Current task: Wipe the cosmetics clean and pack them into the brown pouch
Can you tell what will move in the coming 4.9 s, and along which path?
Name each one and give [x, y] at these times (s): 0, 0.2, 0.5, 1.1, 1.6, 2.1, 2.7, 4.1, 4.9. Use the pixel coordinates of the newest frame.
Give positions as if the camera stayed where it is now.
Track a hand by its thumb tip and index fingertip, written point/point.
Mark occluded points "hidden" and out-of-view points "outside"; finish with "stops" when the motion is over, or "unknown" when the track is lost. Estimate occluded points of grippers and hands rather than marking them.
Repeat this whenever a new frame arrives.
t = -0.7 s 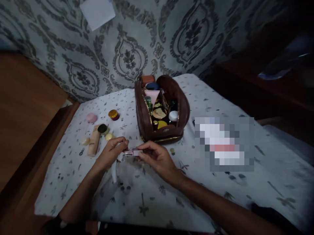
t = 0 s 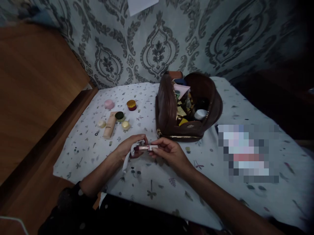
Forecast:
pink lip gloss tube: [147, 148] [146, 148] [145, 155] [147, 155] [152, 148] [157, 145] [152, 148] [151, 152] [148, 153]
white wipe: [130, 155] [133, 152] [140, 157] [145, 162] [149, 152] [152, 157] [141, 165] [141, 157] [140, 156]
left hand: [147, 135]/[146, 144] [145, 131]/[144, 143] [152, 132]/[149, 142] [147, 142]/[152, 145] [147, 145]/[152, 134] [146, 160]/[154, 154] [142, 150]/[142, 149] [137, 154]/[142, 149] [137, 152]/[142, 149]
right hand: [152, 149]/[151, 145] [151, 148]/[151, 146] [144, 163]/[147, 164] [145, 160]/[144, 160] [148, 155]/[147, 152] [155, 144]/[153, 146] [156, 145]/[153, 144] [147, 158]/[144, 148] [148, 159]/[141, 148]

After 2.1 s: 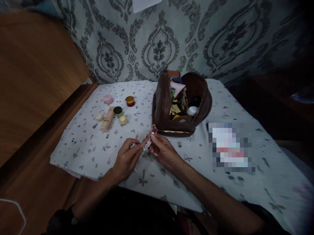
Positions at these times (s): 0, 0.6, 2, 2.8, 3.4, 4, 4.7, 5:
pink lip gloss tube: [151, 136] [147, 139] [146, 143] [143, 145] [147, 150] [145, 154] [142, 148] [159, 139]
white wipe: [146, 147] [135, 153] [136, 147] [135, 147] [142, 151] [141, 147] [134, 158] [141, 157]
left hand: [140, 149]/[148, 143] [137, 140]/[137, 140] [132, 144]/[137, 140] [133, 144]/[137, 141] [139, 148]/[146, 142] [139, 149]/[147, 143] [136, 148]/[139, 143] [148, 140]/[149, 136]
right hand: [150, 135]/[148, 138] [150, 135]/[148, 136] [141, 148]/[140, 139] [143, 149]/[137, 139] [142, 152]/[142, 134] [144, 143]/[139, 138] [146, 143]/[145, 138] [164, 137]/[166, 129]

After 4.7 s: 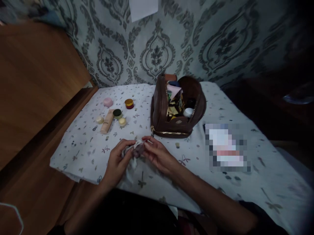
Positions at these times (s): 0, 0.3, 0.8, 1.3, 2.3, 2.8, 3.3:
pink lip gloss tube: [140, 149] [155, 140] [187, 97] [187, 96] [188, 95] [190, 95] [184, 113]
white wipe: [132, 159] [139, 158] [173, 151] hidden hidden [160, 144] [167, 137]
left hand: [134, 149]/[137, 145] [145, 141]/[147, 138] [168, 146]/[174, 148] [168, 146]/[171, 148] [166, 146]/[169, 150] [164, 133]/[166, 129] [172, 118]/[173, 120]
right hand: [143, 144]/[143, 140] [160, 137]/[162, 130] [184, 99]/[181, 97] [182, 108]/[177, 107] [195, 95]/[196, 95] [206, 92]/[206, 91] [201, 98]/[196, 107]

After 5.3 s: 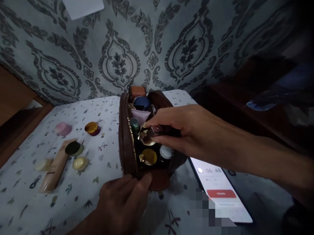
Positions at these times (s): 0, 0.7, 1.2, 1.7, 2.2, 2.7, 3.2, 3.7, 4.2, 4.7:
pink lip gloss tube: hidden [142, 140] [140, 139] [139, 139] [137, 138] [139, 144] [137, 145] hidden hidden hidden

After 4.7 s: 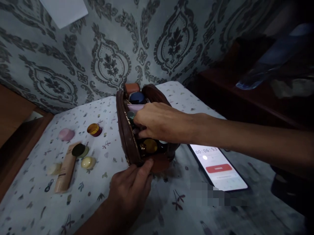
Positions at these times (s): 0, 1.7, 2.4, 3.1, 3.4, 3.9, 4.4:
white wipe: hidden [49, 174] [49, 162] [48, 148] [57, 155] [76, 170] [99, 188]
amber jar with gold lid: [94, 129] [94, 129] [94, 129] [94, 129] [97, 130] [99, 130] [107, 186]
left hand: [149, 173]/[153, 161] [41, 167]/[47, 159] [60, 183]/[63, 174] [35, 135]/[43, 132] [99, 120]/[97, 119] [101, 129]/[99, 127] [103, 188]/[109, 179]
right hand: [141, 132]/[139, 126] [73, 212]/[87, 206] [96, 216]/[92, 217] [78, 213]/[91, 205] [80, 207]/[93, 202] [87, 202]/[96, 202] [91, 204]/[100, 162]

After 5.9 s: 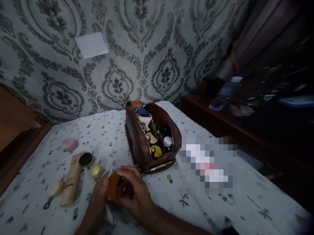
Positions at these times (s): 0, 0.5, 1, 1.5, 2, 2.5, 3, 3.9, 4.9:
white wipe: [107, 212] [103, 213] [108, 196] [100, 201] [93, 175] hidden hidden hidden hidden
amber jar with gold lid: [117, 187] [117, 186] [116, 182] [114, 186] [129, 197] [199, 148] [192, 128] [153, 133] [158, 136]
left hand: [109, 174]/[117, 178] [108, 174]/[113, 187] [108, 174]/[109, 187] [103, 175]/[97, 192] [103, 156]/[101, 168] [141, 113]/[153, 114] unknown
right hand: [110, 200]/[113, 173] [111, 200]/[117, 174] [114, 192]/[117, 172] [112, 196]/[116, 174] [126, 213]/[129, 181] [187, 157]/[192, 133] [179, 137]/[182, 120] [155, 140]/[153, 131] [157, 143]/[152, 139]

